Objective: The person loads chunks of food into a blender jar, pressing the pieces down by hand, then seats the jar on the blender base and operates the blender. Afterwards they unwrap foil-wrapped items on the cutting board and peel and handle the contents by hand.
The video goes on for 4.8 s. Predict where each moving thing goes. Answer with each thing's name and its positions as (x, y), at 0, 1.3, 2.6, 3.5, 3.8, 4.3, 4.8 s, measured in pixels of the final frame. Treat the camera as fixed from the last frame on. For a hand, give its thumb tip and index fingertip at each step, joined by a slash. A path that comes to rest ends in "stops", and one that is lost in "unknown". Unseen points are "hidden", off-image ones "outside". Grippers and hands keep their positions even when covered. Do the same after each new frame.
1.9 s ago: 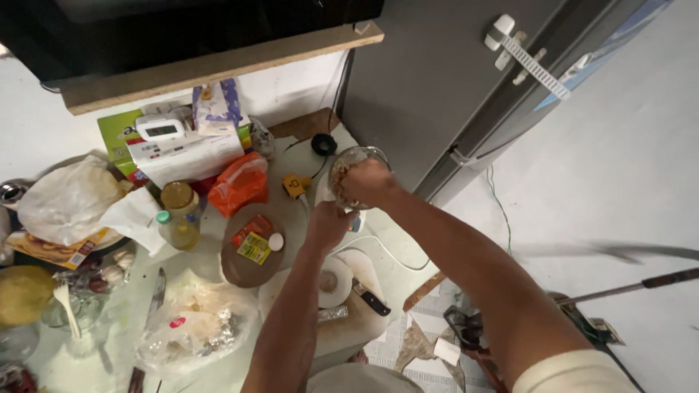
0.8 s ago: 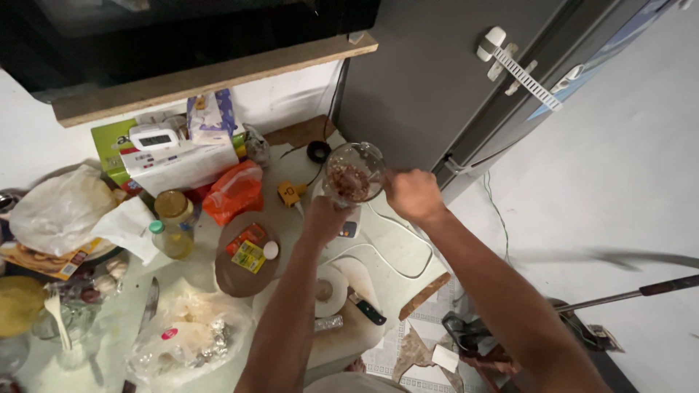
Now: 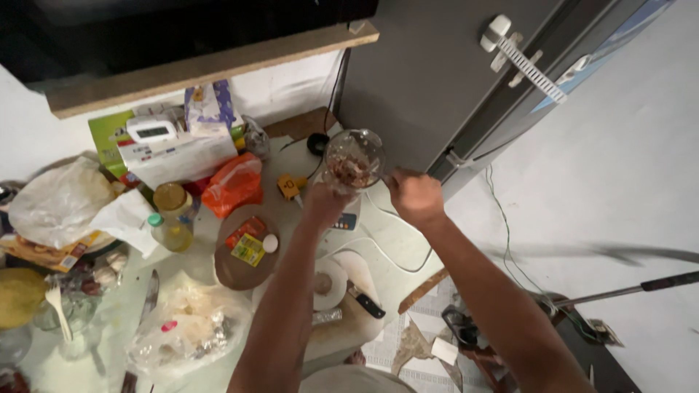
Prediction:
left hand: (354, 200)/(341, 204) (357, 191)/(343, 180) (336, 172)/(332, 166) (339, 165)/(333, 169) stops
right hand: (388, 182)/(395, 183) (409, 242)/(408, 240) (343, 247)/(343, 244) (347, 219)/(354, 216) stops

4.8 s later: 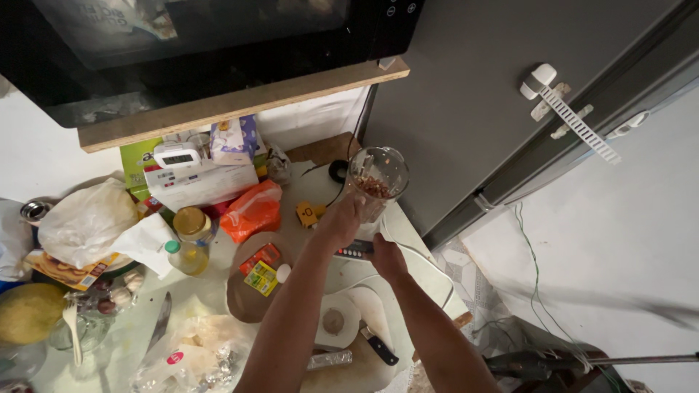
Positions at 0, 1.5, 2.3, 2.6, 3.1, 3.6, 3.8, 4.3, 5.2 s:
clear blender jar: (376, 183) (375, 183) (376, 187) (376, 188) (375, 194) (366, 227) (368, 217) (364, 244) (370, 240)
round white blender lid: (335, 320) (335, 320) (344, 324) (338, 335) stops
left hand: (361, 199)/(357, 202) (359, 202)/(356, 204) (360, 200)/(359, 202) (360, 201)/(361, 198) (357, 221)/(354, 222) (353, 262)/(350, 252) (354, 264)/(352, 255) (354, 278)/(348, 265) (355, 277)/(348, 262)
right hand: (364, 256)/(377, 245) (364, 254)/(376, 244) (307, 361)/(309, 351) (331, 337)/(329, 331) (411, 220)/(395, 210) (374, 225)/(375, 222) (368, 241)/(373, 234) (376, 245)/(382, 242) (391, 255)/(388, 250)

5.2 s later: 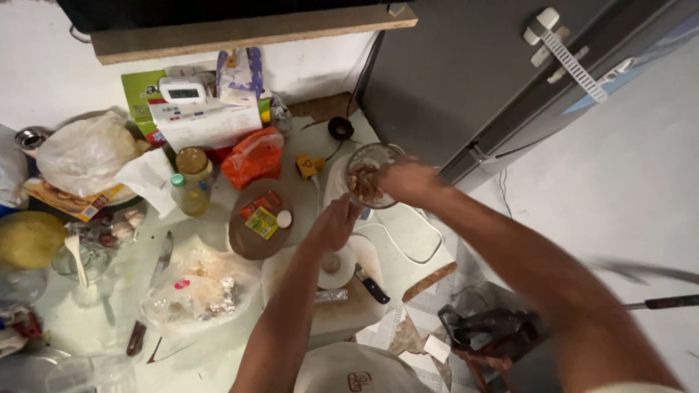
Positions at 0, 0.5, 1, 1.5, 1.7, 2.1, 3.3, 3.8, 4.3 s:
clear blender jar: (371, 176) (368, 177) (368, 177) (368, 175) (367, 178) (373, 178) (371, 173) (370, 167) (377, 150)
left hand: (356, 208)/(349, 196) (357, 206)/(349, 195) (355, 208)/(347, 194) (357, 207)/(349, 196) (356, 206)/(350, 202) (357, 205)/(348, 193) (354, 204)/(347, 191) (358, 197)/(353, 192) (363, 177)/(358, 175)
right hand: (391, 188)/(388, 185) (387, 172)/(393, 171) (385, 191)/(386, 182) (371, 186)/(374, 180) (373, 166)/(374, 162) (379, 173)/(381, 168) (397, 171)/(392, 169) (389, 182)/(388, 177) (415, 176)/(413, 171)

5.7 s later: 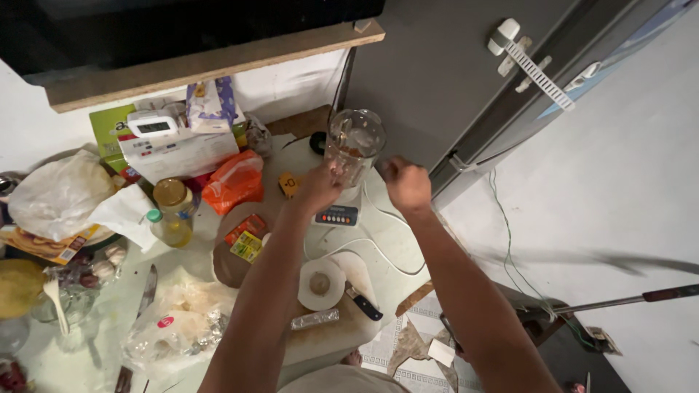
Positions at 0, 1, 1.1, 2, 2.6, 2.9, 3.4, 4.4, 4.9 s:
round white blender lid: (320, 284) (320, 284) (320, 284) (320, 289) (302, 266) (315, 167) (362, 131) (366, 131) (355, 141)
metal spoon: (367, 146) (368, 145) (366, 142) (333, 271) (327, 253) (364, 163) (407, 144) (396, 180) (291, 290)
left hand: (341, 181)/(336, 164) (336, 192)/(326, 163) (336, 211)/(323, 187) (333, 290)/(317, 257) (324, 282)/(289, 235) (341, 205)/(311, 150) (377, 155)/(351, 100) (374, 131)/(359, 96) (278, 303)/(276, 287)
right hand: (387, 165)/(389, 163) (387, 170)/(382, 170) (387, 172)/(383, 176) (352, 294)/(346, 296) (343, 277)/(338, 277) (375, 204)/(374, 209) (408, 181)/(402, 181) (392, 216)/(386, 216) (307, 289)/(308, 286)

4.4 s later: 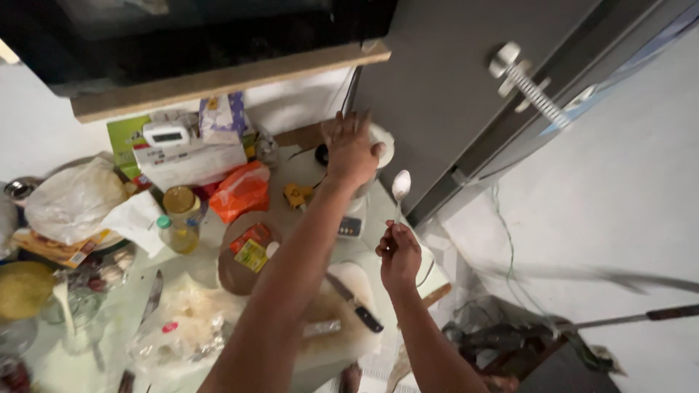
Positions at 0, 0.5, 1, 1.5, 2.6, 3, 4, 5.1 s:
metal spoon: (401, 193) (296, 300) (271, 322) stops
left hand: (380, 145)/(366, 112) (282, 312)/(281, 295) (285, 336)/(283, 317) (301, 337)/(302, 322) (321, 327)/(315, 306) (313, 318)/(316, 303) (315, 318)/(319, 309) (311, 317)/(312, 315)
right hand: (397, 228)/(390, 228) (312, 299)/(312, 297) (296, 327)/(292, 318) (323, 330)/(322, 326) (334, 331)/(331, 318) (333, 333)/(333, 317) (329, 339)/(332, 324) (346, 329)/(344, 327)

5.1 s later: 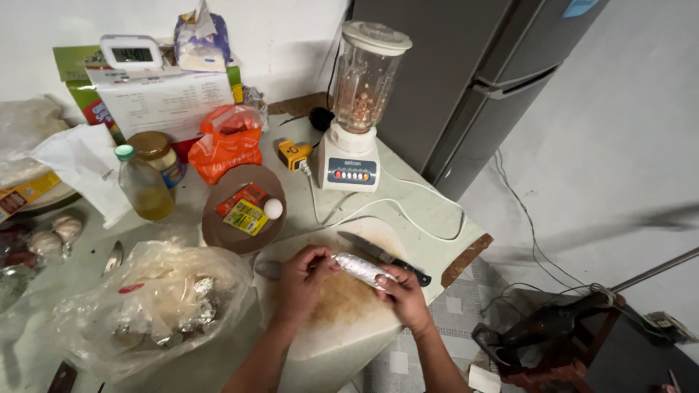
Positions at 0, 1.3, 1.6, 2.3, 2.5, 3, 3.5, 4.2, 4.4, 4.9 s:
foil-wrapped sausage: (364, 270) (355, 258) (353, 260) (363, 271) (361, 269) (371, 265) (369, 274) (369, 276) (370, 274) (379, 282)
torn piece of foil: hidden hidden hidden (343, 276) (342, 272) (344, 265) (333, 270) (342, 275) (347, 272) (328, 256)
left hand: (329, 260)/(331, 257) (356, 272)/(351, 251) (350, 272)/(347, 259) (348, 269)/(349, 260) (346, 268)/(346, 260) (331, 255)/(336, 246) (313, 248)/(321, 236) (352, 277)/(345, 270) (355, 281)/(347, 270) (336, 266)/(334, 258)
right hand: (378, 280)/(374, 280) (350, 290)/(362, 256) (346, 290)/(362, 253) (363, 283)/(359, 264) (365, 282)/(359, 261) (371, 273)/(366, 258) (369, 279)/(367, 265) (379, 286)/(377, 262) (376, 287)/(376, 263) (387, 289)/(385, 268)

